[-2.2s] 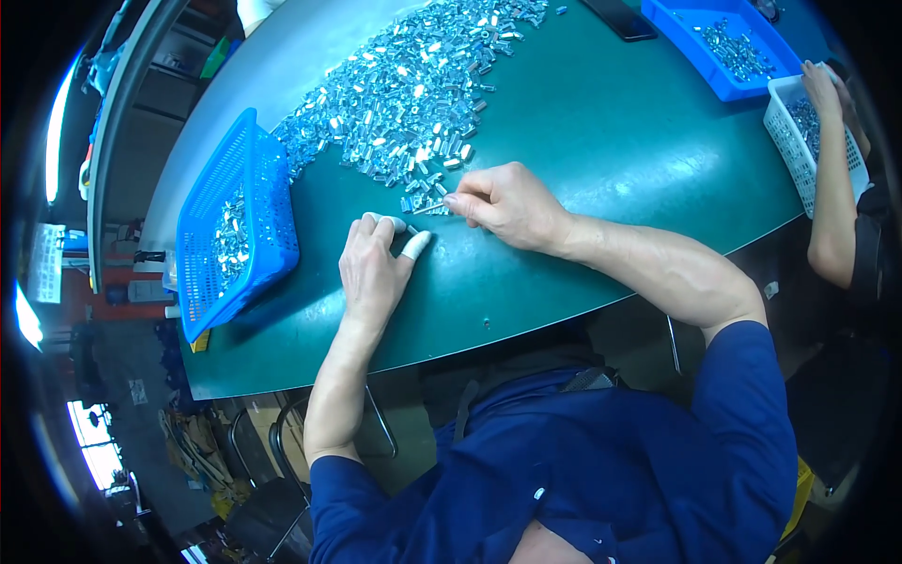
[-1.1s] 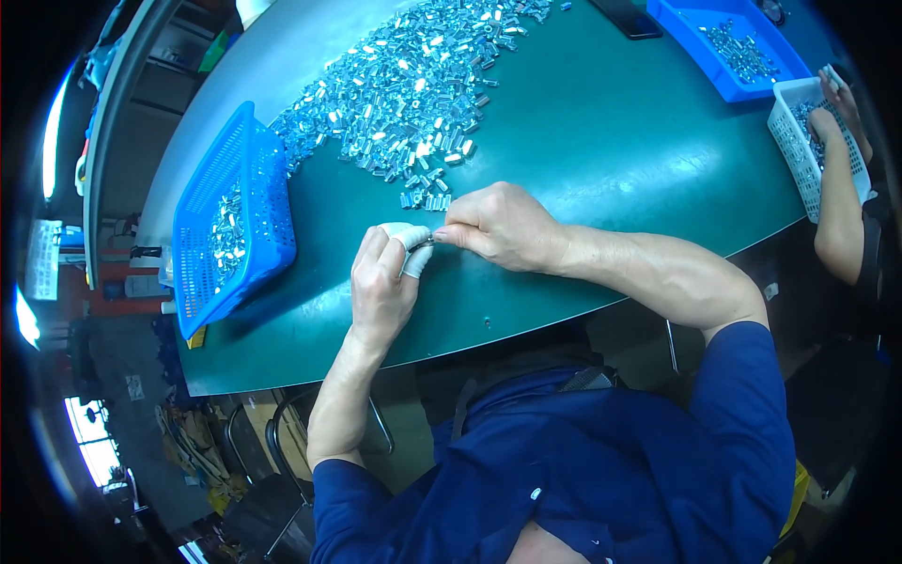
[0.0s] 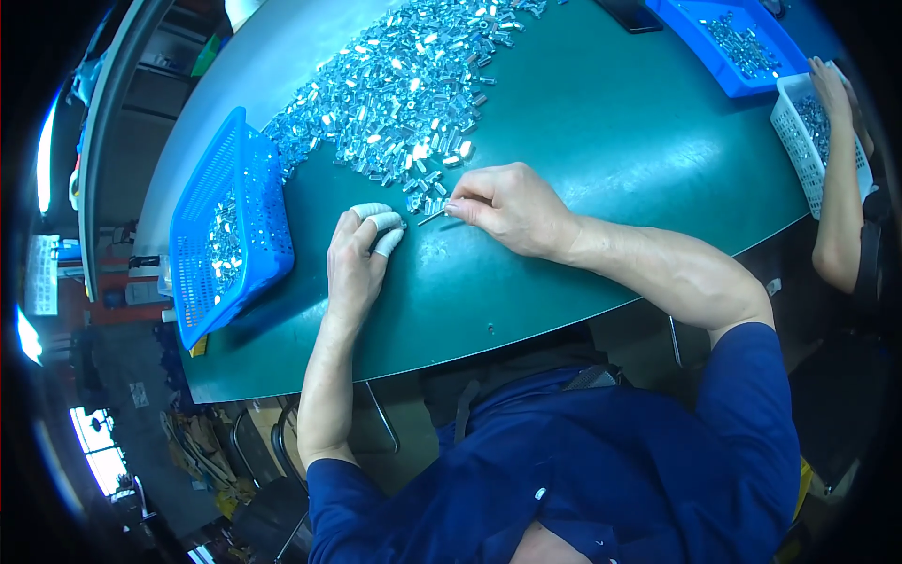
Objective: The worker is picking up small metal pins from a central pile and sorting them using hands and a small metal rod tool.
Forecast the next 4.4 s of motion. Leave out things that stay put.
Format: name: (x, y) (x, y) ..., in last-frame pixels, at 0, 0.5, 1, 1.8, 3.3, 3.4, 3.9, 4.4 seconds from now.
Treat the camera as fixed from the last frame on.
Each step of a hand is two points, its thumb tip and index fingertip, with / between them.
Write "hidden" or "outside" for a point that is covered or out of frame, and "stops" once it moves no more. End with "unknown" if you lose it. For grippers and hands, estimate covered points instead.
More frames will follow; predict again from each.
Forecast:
thin metal rod tool: (433, 216) (438, 221) (434, 187) (430, 173) (433, 222) stops
small metal pin: (403, 226) (431, 225) (353, 233) hidden hidden hidden hidden hidden
small metal pin: hidden hidden hidden (405, 195) (418, 230) (418, 232) (424, 235) (411, 236)
left hand: (401, 236)/(396, 219) (432, 232)/(425, 220) (350, 236)/(340, 227) (418, 222)/(415, 207) (416, 236)/(408, 221) (417, 239)/(412, 227) (436, 238)/(426, 227) (429, 238)/(419, 226)
right hand: (450, 208)/(461, 205) (444, 219)/(465, 231) (449, 188)/(465, 212) (453, 165)/(468, 191) (445, 208)/(463, 231) (444, 216)/(458, 222) (443, 222)/(466, 239) (441, 221)/(457, 219)

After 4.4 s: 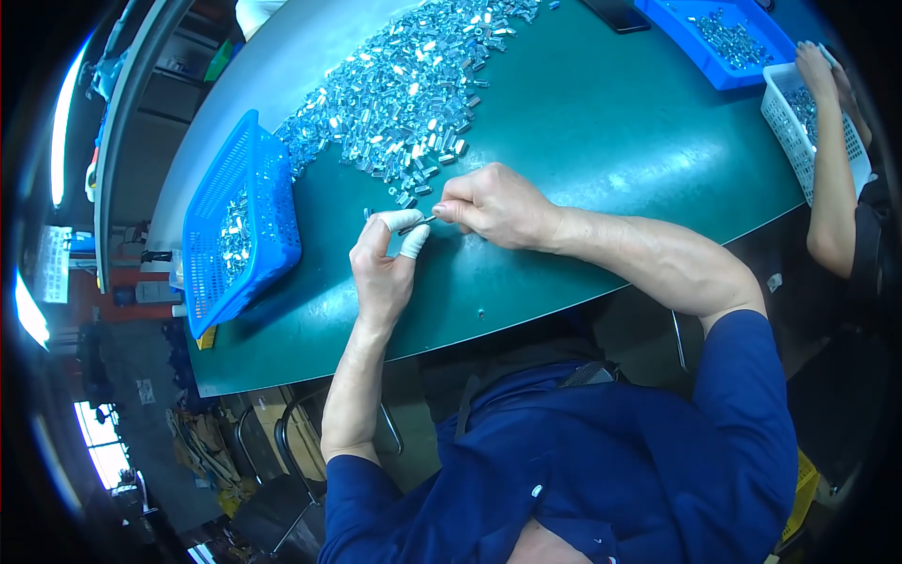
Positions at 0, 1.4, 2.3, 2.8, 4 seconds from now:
thin metal rod tool: (427, 219) (422, 215) (432, 178) (432, 165) (430, 216)
small metal pin: (409, 228) (400, 228) (332, 222) hidden hidden
small metal pin: hidden hidden (411, 204) (408, 203) (424, 220)
left hand: (426, 231)/(416, 219) (402, 235)/(395, 222) (325, 231)/(318, 222) (413, 231)/(406, 203) (426, 229)/(418, 217)
right hand: (435, 212)/(452, 212) (441, 206)/(450, 206) (445, 162)/(462, 199) (449, 151)/(463, 188) (434, 209)/(458, 235)

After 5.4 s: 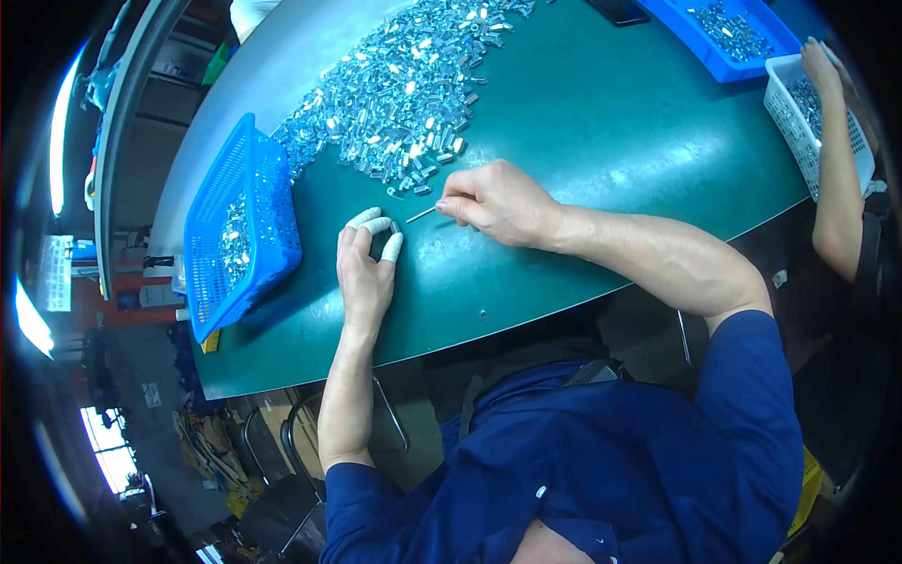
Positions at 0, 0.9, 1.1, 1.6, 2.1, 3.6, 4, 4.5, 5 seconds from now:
small metal pin: (393, 226) (412, 223) (412, 223) (410, 229) (416, 226) (396, 206) (404, 212) (414, 216) (425, 215)
left hand: (396, 237)/(386, 224) (414, 233)/(409, 209) (411, 232)/(406, 209) (418, 237)/(410, 216) (420, 232)/(415, 215) (392, 214)/(391, 198) (399, 218)/(399, 203) (420, 219)/(421, 201) (425, 223)/(418, 209)
right hand: (440, 204)/(453, 212) (438, 203)/(465, 226) (438, 205)/(463, 234) (434, 215)/(451, 223) (431, 215)/(445, 208) (445, 196)/(457, 201) (443, 199)/(455, 203) (438, 196)/(459, 217) (434, 192)/(460, 225)

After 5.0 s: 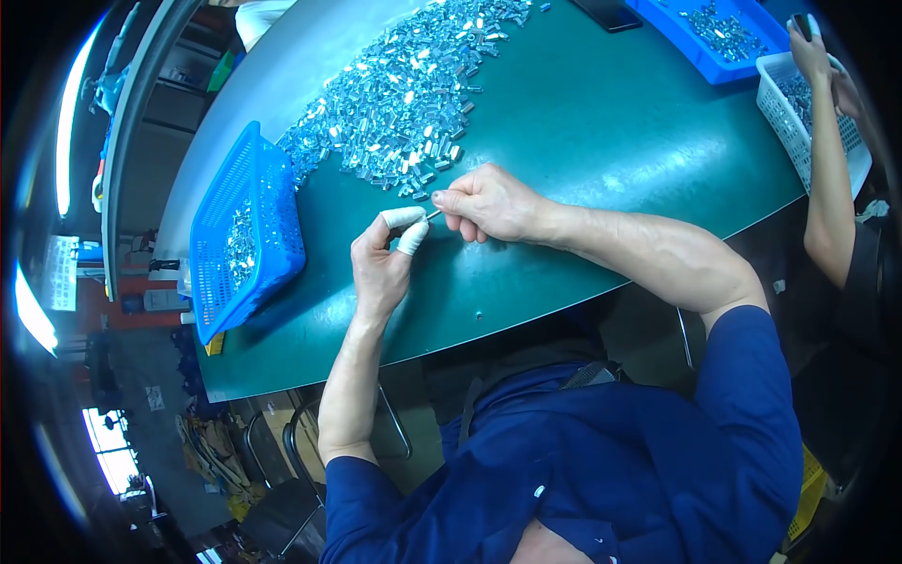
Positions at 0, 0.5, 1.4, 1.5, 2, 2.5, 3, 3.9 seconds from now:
thin metal rod tool: (433, 214) (431, 158) (435, 186) (437, 195) (440, 204) (445, 219) (445, 226) (425, 212)
small metal pin: hidden hidden (419, 215) (419, 216) (416, 215) (431, 228) (432, 232) (392, 224)
left hand: (423, 228)/(417, 215) (259, 229)/(247, 215) (423, 223)/(414, 214) (423, 226)/(414, 215) (424, 226)/(416, 216) (437, 235)/(426, 223) (445, 238)/(434, 225) (387, 233)/(380, 227)
right hand: (432, 197)/(457, 229) (451, 141)/(461, 177) (457, 183)/(468, 196) (459, 188)/(468, 197) (465, 198)/(471, 201) (459, 212)/(467, 215) (457, 218)/(464, 218) (447, 200)/(454, 200)

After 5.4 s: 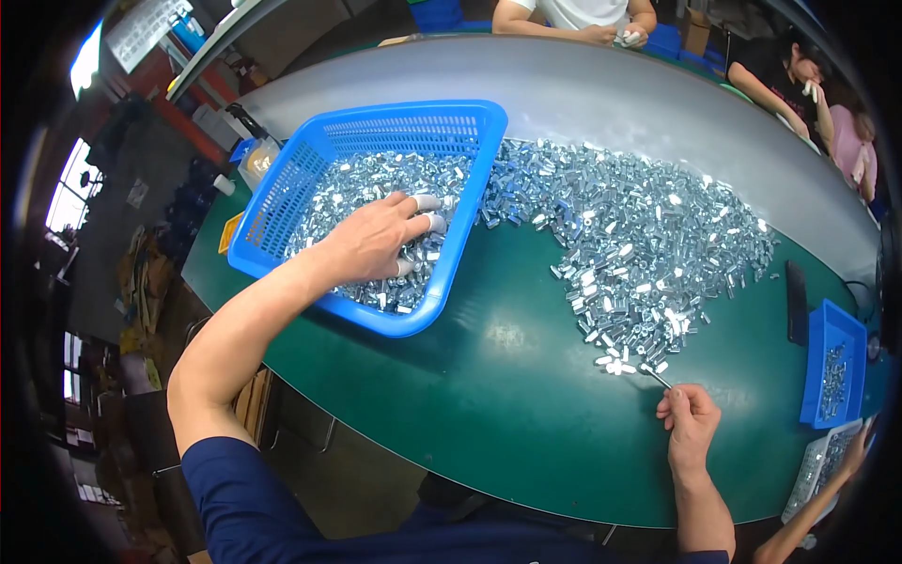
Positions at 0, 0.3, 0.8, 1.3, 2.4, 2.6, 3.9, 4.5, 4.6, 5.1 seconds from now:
thin metal rod tool: (658, 378) (647, 379) (646, 377) (637, 367) (618, 393) (618, 402) (605, 412) (627, 383) (627, 380) (616, 398)
small metal pin: hidden hidden hidden hidden (590, 382) (589, 390) (590, 407) hidden hidden hidden
small metal pin: hidden hidden hidden hidden hidden hidden hidden hidden (589, 350) (600, 392)
left hand: (412, 263)/(437, 227) (383, 200)/(404, 174) (370, 267)/(382, 244) (404, 236)/(414, 211) (586, 393)/(592, 372) (582, 398)/(593, 379) (588, 411)/(595, 399) (557, 348)/(559, 326) (578, 359)/(582, 341) (591, 393)/(601, 386)
right hand: (674, 389)/(666, 395) (667, 388)/(659, 394) (667, 386)/(658, 393) (659, 381)/(651, 382) (638, 398)/(630, 397) (639, 404)/(635, 401) (619, 409)/(611, 429) (648, 390)/(636, 401) (648, 389)/(638, 395) (633, 401)/(626, 401)

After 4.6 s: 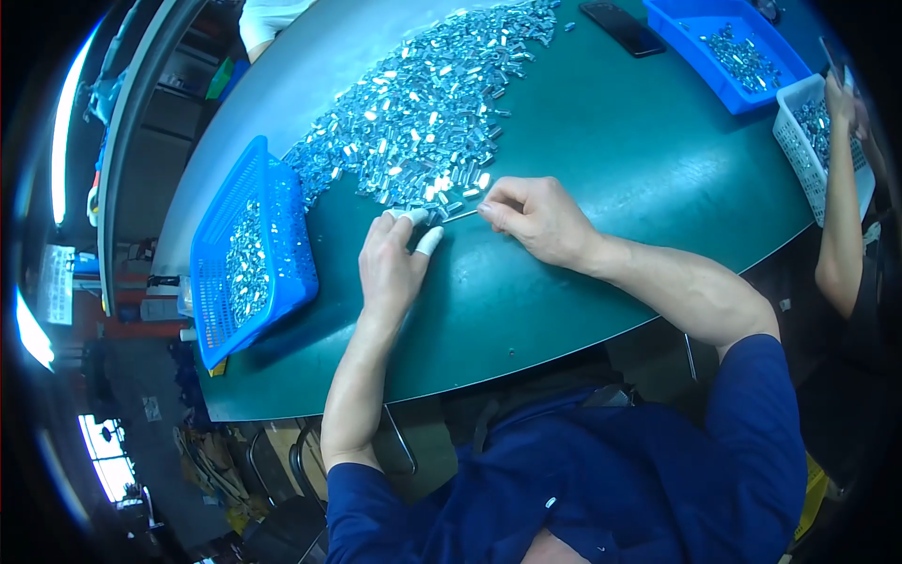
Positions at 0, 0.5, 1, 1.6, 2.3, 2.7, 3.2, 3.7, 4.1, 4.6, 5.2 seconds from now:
thin metal rod tool: (461, 216) (471, 238) (472, 247) (466, 210) (465, 210) (461, 238) (468, 245) (462, 264) (458, 203) (460, 193) (460, 241)
small metal pin: (431, 221) (459, 244) (464, 252) hidden hidden hidden hidden hidden hidden hidden hidden
small metal pin: hidden hidden hidden hidden (409, 237) (439, 245) (456, 251) (453, 267) hidden hidden hidden
small metal pin: hidden hidden hidden hidden hidden hidden hidden hidden hidden (440, 222) (438, 250)
left hand: (429, 234)/(418, 219) (455, 251)/(450, 238) (468, 259)/(462, 247) (263, 271)/(254, 264) (426, 236)/(419, 220) (438, 254)/(439, 221) (462, 261)/(462, 231) (449, 274)/(447, 259) (247, 265)/(237, 252) (454, 234)/(440, 221) (437, 261)/(434, 248)
right hand: (484, 207)/(493, 220) (484, 228)/(491, 233) (476, 234)/(492, 246) (485, 188)/(502, 230) (483, 200)/(500, 230) (481, 236)/(490, 235) (477, 246)/(496, 253) (468, 250)/(494, 277) (484, 187)/(496, 229) (482, 189)/(494, 219) (480, 235)/(492, 241)

